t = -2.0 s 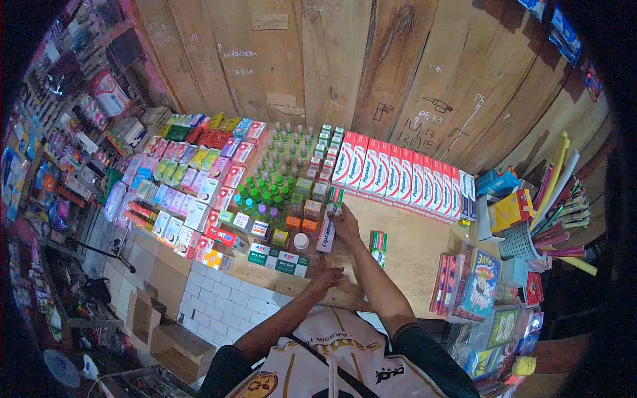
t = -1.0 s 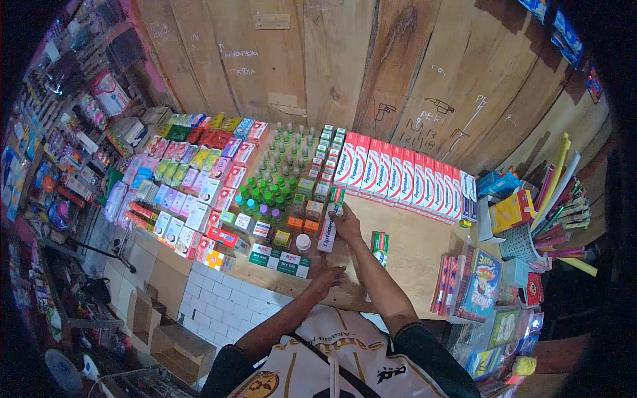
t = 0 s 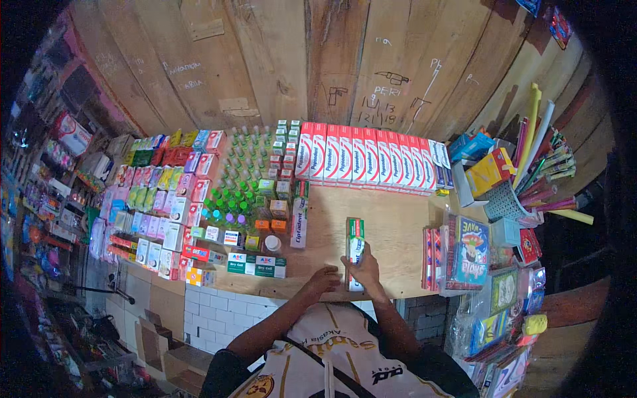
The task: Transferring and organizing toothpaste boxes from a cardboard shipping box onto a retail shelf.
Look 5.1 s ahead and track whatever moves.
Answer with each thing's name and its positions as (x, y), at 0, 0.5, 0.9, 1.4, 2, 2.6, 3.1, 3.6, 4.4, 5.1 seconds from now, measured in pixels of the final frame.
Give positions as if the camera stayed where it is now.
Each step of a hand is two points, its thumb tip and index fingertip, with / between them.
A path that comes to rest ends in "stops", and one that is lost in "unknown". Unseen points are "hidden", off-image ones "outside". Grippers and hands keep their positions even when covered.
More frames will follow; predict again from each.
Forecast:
white and green Ciptadent toothpaste box: (355, 254) (326, 240) (308, 234) (303, 224) (299, 216) stops
left hand: (337, 273)/(339, 272) (335, 268)/(333, 260) (319, 259)/(318, 251) (313, 261)/(310, 253) (310, 255)/(305, 243) (306, 250)/(305, 242) (306, 252)/(305, 241) (315, 260)/(315, 249) (323, 305)/(327, 306) (299, 380)/(299, 381)
right hand: (344, 259)/(363, 242) (327, 245)/(333, 227) (317, 234)/(319, 221) (307, 224)/(313, 214) (303, 215)/(310, 211) (301, 211)/(307, 203) (300, 211)/(307, 203) (315, 223)/(319, 214) (337, 290)/(336, 286) (302, 384)/(306, 380)

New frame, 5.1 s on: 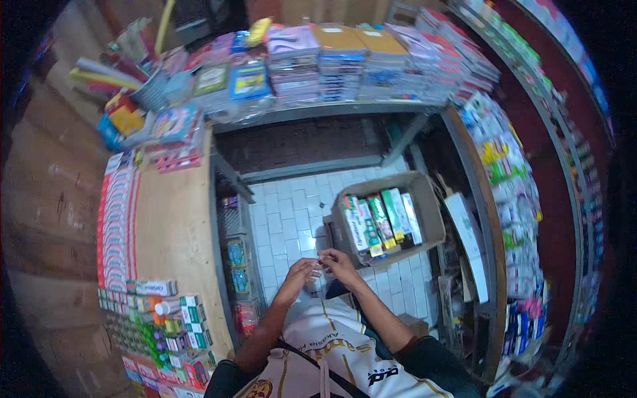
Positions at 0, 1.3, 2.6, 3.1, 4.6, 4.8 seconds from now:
white and green Ciptadent toothpaste box: hidden hidden hidden hidden (245, 255) (228, 254)
white and green Ciptadent toothpaste box: hidden hidden (353, 229) (329, 244) (245, 291) (236, 291)
left hand: (313, 263)/(319, 262) (366, 246)/(366, 246) (361, 234)/(352, 229) (339, 248)/(329, 239) (257, 288)/(246, 278) (247, 284)/(239, 278)
right hand: (322, 258)/(319, 255) (352, 230)/(361, 220) (357, 231)/(364, 229) (348, 237)/(357, 234) (249, 259)/(250, 253) (232, 255)/(234, 254)

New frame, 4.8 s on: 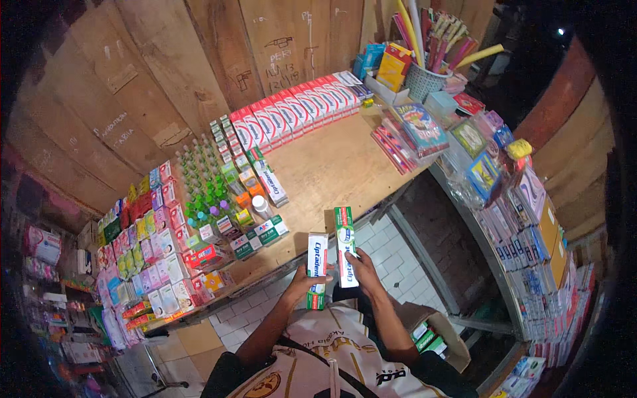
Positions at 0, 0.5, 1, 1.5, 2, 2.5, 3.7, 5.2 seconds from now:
white and green Ciptadent toothpaste box: (345, 247) (313, 184) (293, 173) (286, 171) (284, 171) (278, 171) (278, 168) (274, 161)
white and green Ciptadent toothpaste box: (317, 270) (320, 230) (320, 218) (322, 212) (321, 212) (320, 210) (313, 212) (298, 189)
left hand: (330, 279)/(329, 267) (336, 235)/(323, 226) (334, 223)/(311, 210) (334, 220)/(302, 204) (330, 221)/(301, 206) (328, 220)/(309, 206) (326, 220)/(303, 205) (312, 202)/(315, 205)
right hand: (348, 252)/(346, 250) (319, 193)/(317, 201) (297, 184)/(301, 187) (289, 175)/(298, 178) (291, 177)/(293, 176) (287, 182)/(285, 177) (286, 179)/(287, 175) (288, 173)/(285, 173)

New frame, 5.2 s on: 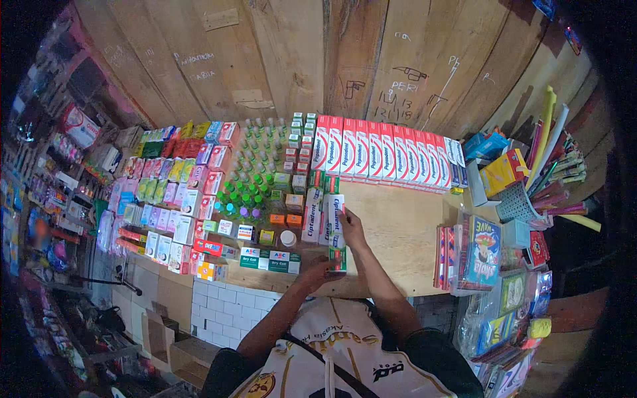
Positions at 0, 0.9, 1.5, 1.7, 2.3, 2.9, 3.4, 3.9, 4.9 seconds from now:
white and green Ciptadent toothpaste box: (336, 235) (361, 237) (348, 244) (343, 223) (329, 211) stops
left hand: (339, 259)/(341, 260) (337, 260)/(335, 253) (341, 224)/(333, 220) (340, 257)/(334, 250) (326, 253)/(329, 244) (327, 253)/(330, 243) (334, 255)/(325, 242) (335, 259)/(316, 242) (332, 261)/(305, 242)
right hand: (338, 212)/(336, 208) (382, 215)/(385, 207) (358, 274)/(351, 251) (346, 249)/(347, 230) (330, 230)/(333, 213) (330, 227)/(337, 209) stops

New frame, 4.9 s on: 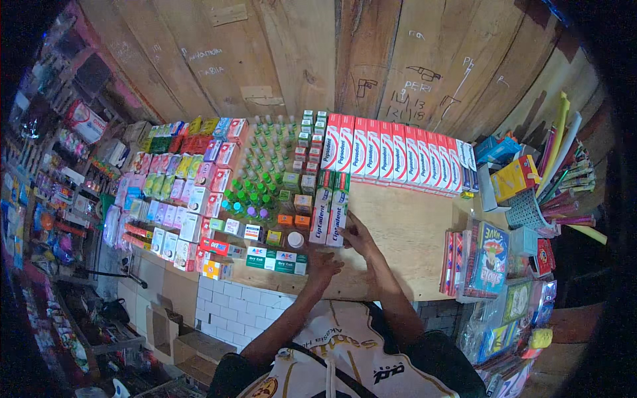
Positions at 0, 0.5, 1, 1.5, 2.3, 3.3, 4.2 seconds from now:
left hand: (340, 263)/(313, 242) (340, 260)/(318, 244) (346, 269)/(349, 264) (318, 313)/(321, 314) (305, 395)/(306, 393) outside/(315, 395) outside
right hand: (338, 228)/(347, 208) (338, 221)/(346, 200) (344, 250)/(347, 237) (331, 312)/(331, 305) (310, 397)/(314, 394) (311, 391)/(319, 391) (328, 395)/(335, 392)

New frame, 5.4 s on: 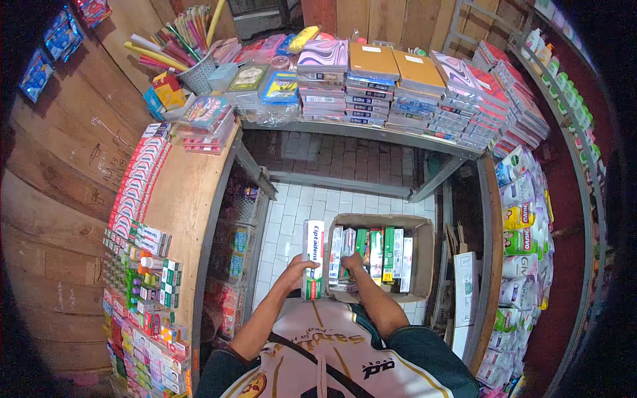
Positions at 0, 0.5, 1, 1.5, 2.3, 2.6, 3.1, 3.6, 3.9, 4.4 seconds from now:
white and green Ciptadent toothpaste box: (313, 259) (325, 255) (265, 261) (216, 263) (191, 236) (183, 235) (178, 238) (175, 243) (184, 243) (206, 226)
white and green Ciptadent toothpaste box: (347, 254) (359, 261) (305, 251) (230, 244) (181, 206) (182, 203) (184, 197) (171, 208) (170, 208) (172, 225)
left hand: (317, 264)/(321, 256) (331, 256)/(331, 249) (271, 262)/(268, 252) (219, 260)/(218, 254) (195, 230)/(192, 233) (189, 222)/(183, 231) (181, 224)/(178, 234) (174, 228)/(172, 243) (187, 231)/(180, 241) (211, 228)/(196, 226)
right hand: (343, 259)/(347, 257) (358, 267)/(358, 261) (305, 261)/(305, 251) (229, 250)/(233, 243) (182, 208)/(182, 208) (185, 201)/(179, 202) (184, 186)/(181, 199) (170, 200)/(168, 201) (166, 203)/(168, 205) (168, 223)/(171, 217)

